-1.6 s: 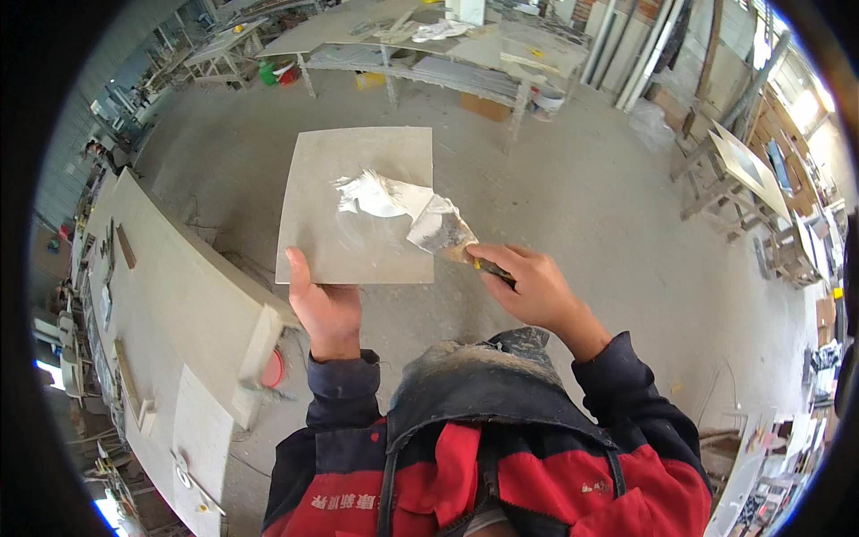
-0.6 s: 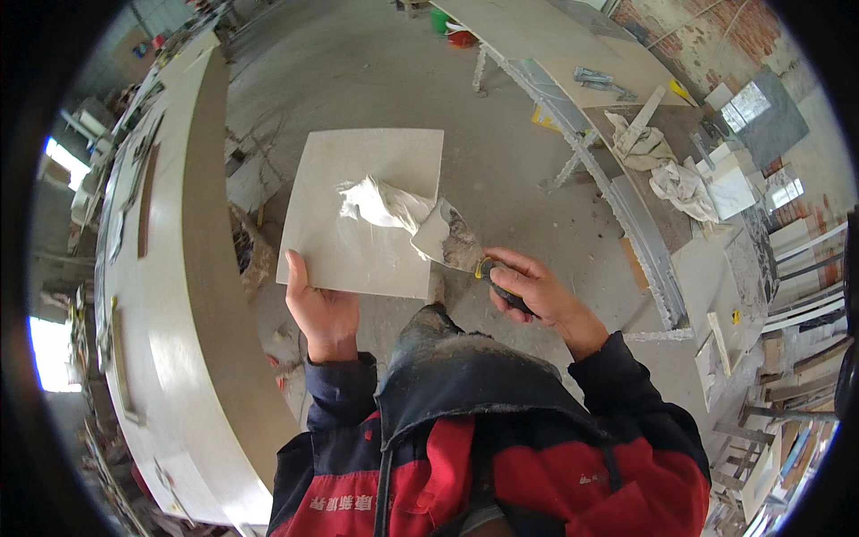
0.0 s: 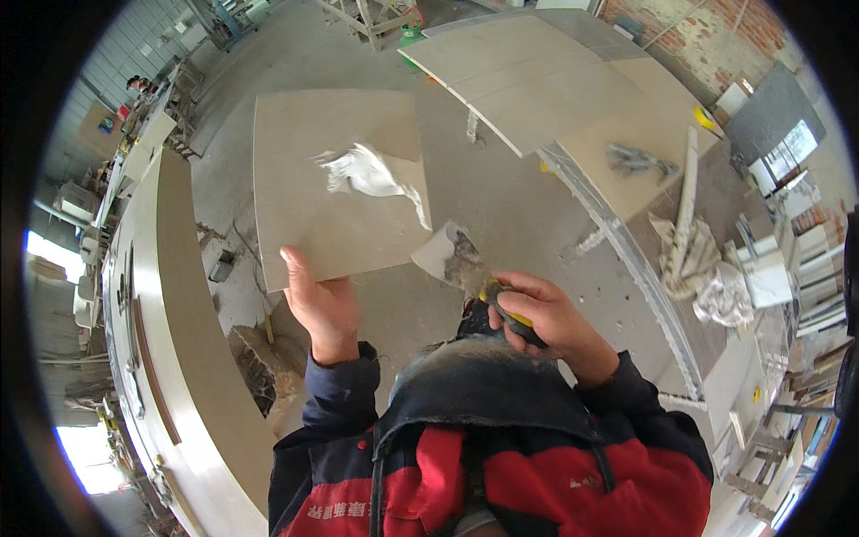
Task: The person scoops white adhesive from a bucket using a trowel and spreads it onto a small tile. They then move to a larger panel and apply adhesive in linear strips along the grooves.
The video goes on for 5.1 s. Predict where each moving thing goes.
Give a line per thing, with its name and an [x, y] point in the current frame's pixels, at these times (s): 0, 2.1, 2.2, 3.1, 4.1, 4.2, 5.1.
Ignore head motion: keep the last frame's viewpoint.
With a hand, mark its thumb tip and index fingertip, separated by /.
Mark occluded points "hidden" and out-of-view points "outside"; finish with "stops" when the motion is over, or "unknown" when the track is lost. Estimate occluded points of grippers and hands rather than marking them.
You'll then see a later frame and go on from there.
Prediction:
putty knife with black and yellow handle: [478, 281] [605, 153] [606, 156] [625, 173] [621, 166] [618, 165] [608, 155]
small square tile with white adhesive: [340, 181] [497, 61] stops
large beige grooved panel: [517, 74] [522, 112] [524, 115] [525, 115] [520, 113] [518, 112] [517, 119]
left hand: [280, 250]/[302, 216] [469, 58]/[476, 64] [473, 61]/[480, 67] [420, 69]/[411, 71] [426, 49]/[414, 48] [427, 49]/[413, 47] [418, 59]/[406, 58]
right hand: [508, 288]/[487, 274] [583, 150]/[589, 164] [587, 153]/[594, 168] [601, 170]/[613, 186] [596, 163]/[606, 178] [594, 163]/[604, 177] [585, 153]/[598, 168]

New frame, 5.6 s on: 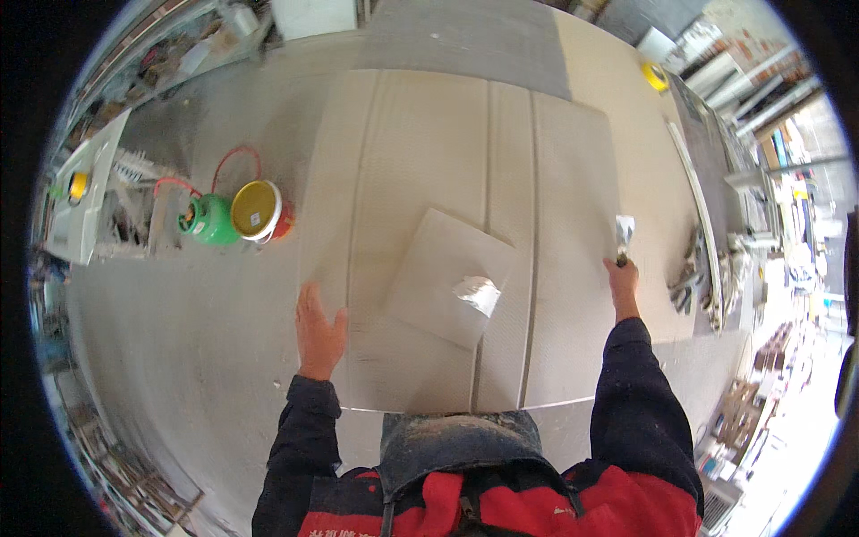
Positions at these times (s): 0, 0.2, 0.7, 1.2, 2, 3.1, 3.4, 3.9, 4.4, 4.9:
putty knife with black and yellow handle: [623, 244] [622, 253] [507, 318] [524, 315] [455, 109] [399, 68] [398, 97] [441, 140] [515, 306] [479, 174]
left hand: [339, 311]/[313, 283] [371, 315]/[349, 282] [405, 332]/[385, 299] [418, 323]/[400, 297] [382, 284]/[368, 269] [382, 296]/[369, 279] [382, 296]/[369, 277] [377, 288]/[364, 268] [371, 281]/[357, 263] [379, 284]/[365, 266]
right hand: [604, 259]/[616, 263] [601, 272]/[609, 278] [527, 339]/[517, 318] [545, 332]/[537, 312] [465, 117]/[455, 108] [417, 62]/[401, 62] [421, 92]/[405, 91] [472, 144]/[452, 136] [542, 319]/[529, 304] [505, 189]/[489, 168]

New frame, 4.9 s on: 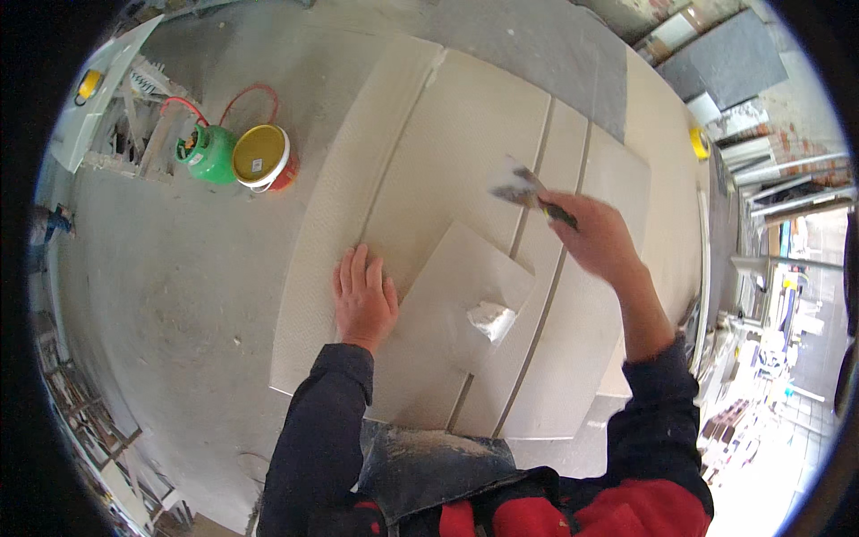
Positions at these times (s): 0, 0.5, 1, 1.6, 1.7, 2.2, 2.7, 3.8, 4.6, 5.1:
putty knife with black and yellow handle: [534, 199] [446, 100] [438, 124] [531, 259] [543, 305] [541, 320] [442, 167] [416, 181] [387, 262] [455, 256]
left hand: [387, 280]/[376, 257] [390, 286]/[379, 263] [391, 285]/[379, 262] [389, 278]/[379, 254] [386, 274]/[376, 252] [382, 271]/[371, 250] [406, 309]/[389, 281] [405, 320]/[391, 294] [408, 320]/[400, 295] [411, 320]/[407, 305]
right hand: [557, 223]/[546, 196] [475, 105]/[456, 95] [469, 132]/[448, 123] [562, 271]/[543, 253] [575, 318]/[558, 303] [569, 337]/[553, 321] [474, 181]/[454, 164] [445, 186]/[427, 177] [420, 275]/[400, 258] [492, 284]/[477, 258]

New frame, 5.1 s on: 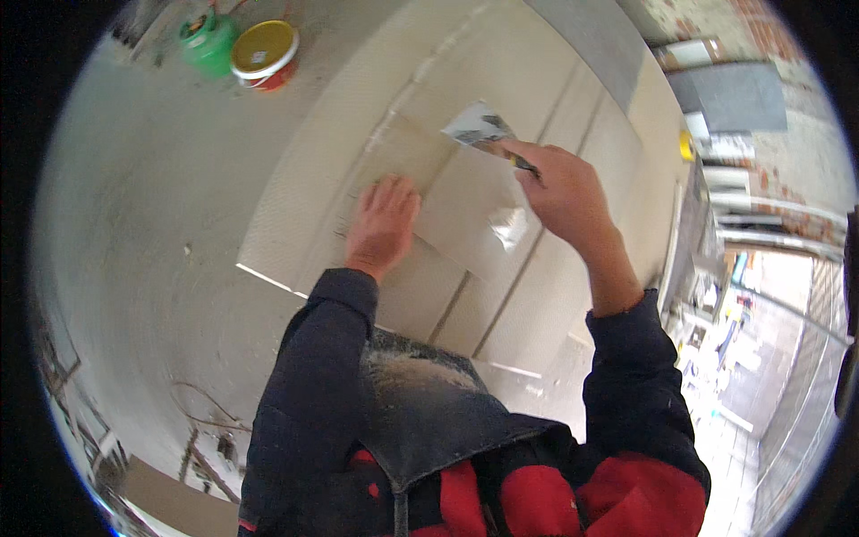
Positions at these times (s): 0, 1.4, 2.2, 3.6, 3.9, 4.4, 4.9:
putty knife with black and yellow handle: [494, 142] [391, 167] [369, 200] [362, 238] [550, 236] [559, 313] [605, 324]
small square tile with white adhesive: [481, 208] [481, 208] [481, 208] [481, 208] [481, 208] [498, 213] [584, 247]
left hand: [412, 213]/[412, 197] [388, 314]/[386, 290] [392, 318]/[386, 291] [391, 319]/[385, 290] [398, 301]/[391, 274] [452, 210]/[446, 175] [540, 261]/[549, 231]
right hand: [525, 175]/[513, 150] [423, 180]/[407, 166] [403, 214]/[383, 197] [390, 251]/[374, 233] [558, 267]/[564, 235] [545, 320]/[542, 320] [601, 342]/[609, 328]

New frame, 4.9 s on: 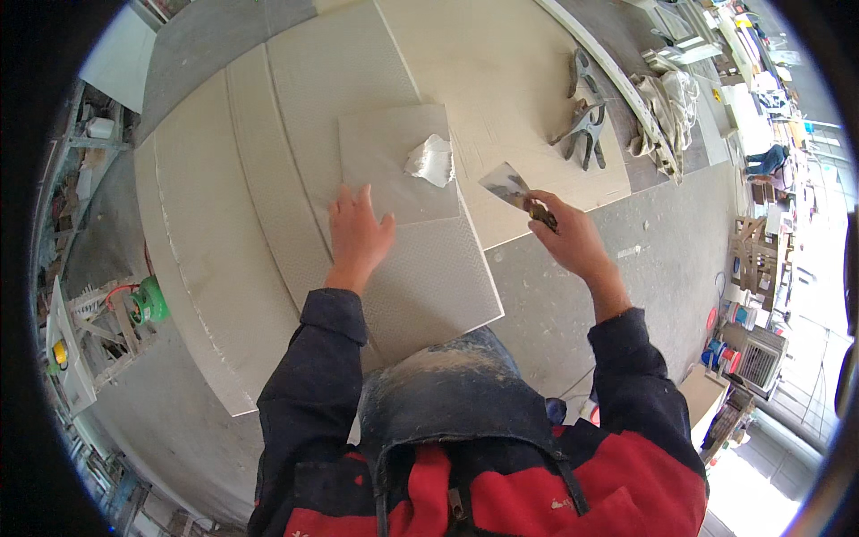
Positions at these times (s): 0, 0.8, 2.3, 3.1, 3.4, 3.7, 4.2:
putty knife with black and yellow handle: [521, 199] [453, 124] [276, 31] [284, 34] [305, 58] [296, 49] [464, 157]
left hand: [385, 218]/[365, 187] [345, 216]/[320, 190] [306, 249]/[281, 225] [303, 250]/[279, 226] [301, 251]/[277, 227] [298, 252]/[274, 227] [291, 245]/[267, 221]
right hand: [535, 223]/[535, 195] [484, 137]/[469, 121] [296, 12]/[280, 20] [303, 11]/[292, 20] [326, 41]/[309, 48] [312, 31]/[296, 36] [498, 168]/[484, 151]

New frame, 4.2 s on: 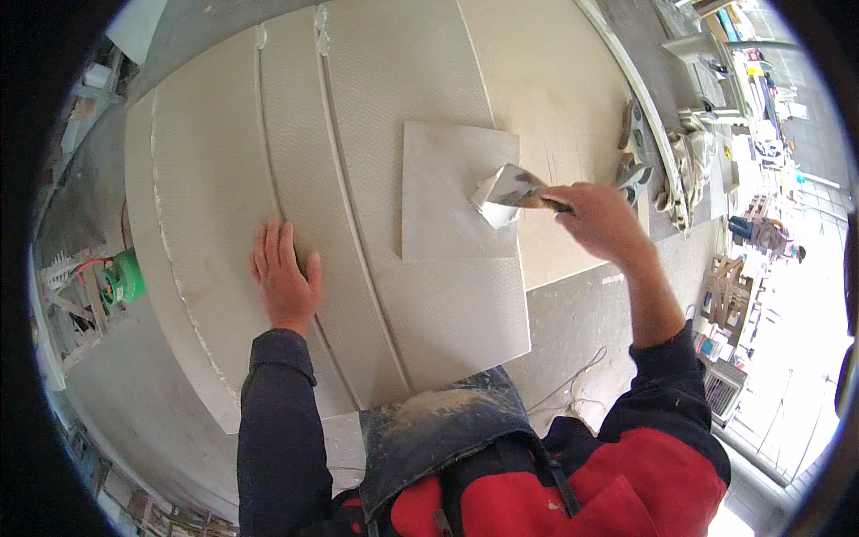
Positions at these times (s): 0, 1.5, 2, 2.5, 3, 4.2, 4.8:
putty knife with black and yellow handle: [529, 196] [288, 49] [294, 87] [303, 125] [304, 170] [517, 200] [367, 65]
left hand: [311, 255]/[286, 224] [327, 258]/[300, 227] [325, 253]/[299, 224] [326, 248]/[299, 219] [324, 249]/[296, 229] [301, 249]/[280, 235] [384, 297]/[354, 285]
right hand: [563, 217]/[549, 195] [313, 30]/[296, 39] [327, 69]/[305, 75] [341, 114]/[314, 117] [344, 160]/[321, 164] [557, 219]/[544, 213] [407, 55]/[376, 54]

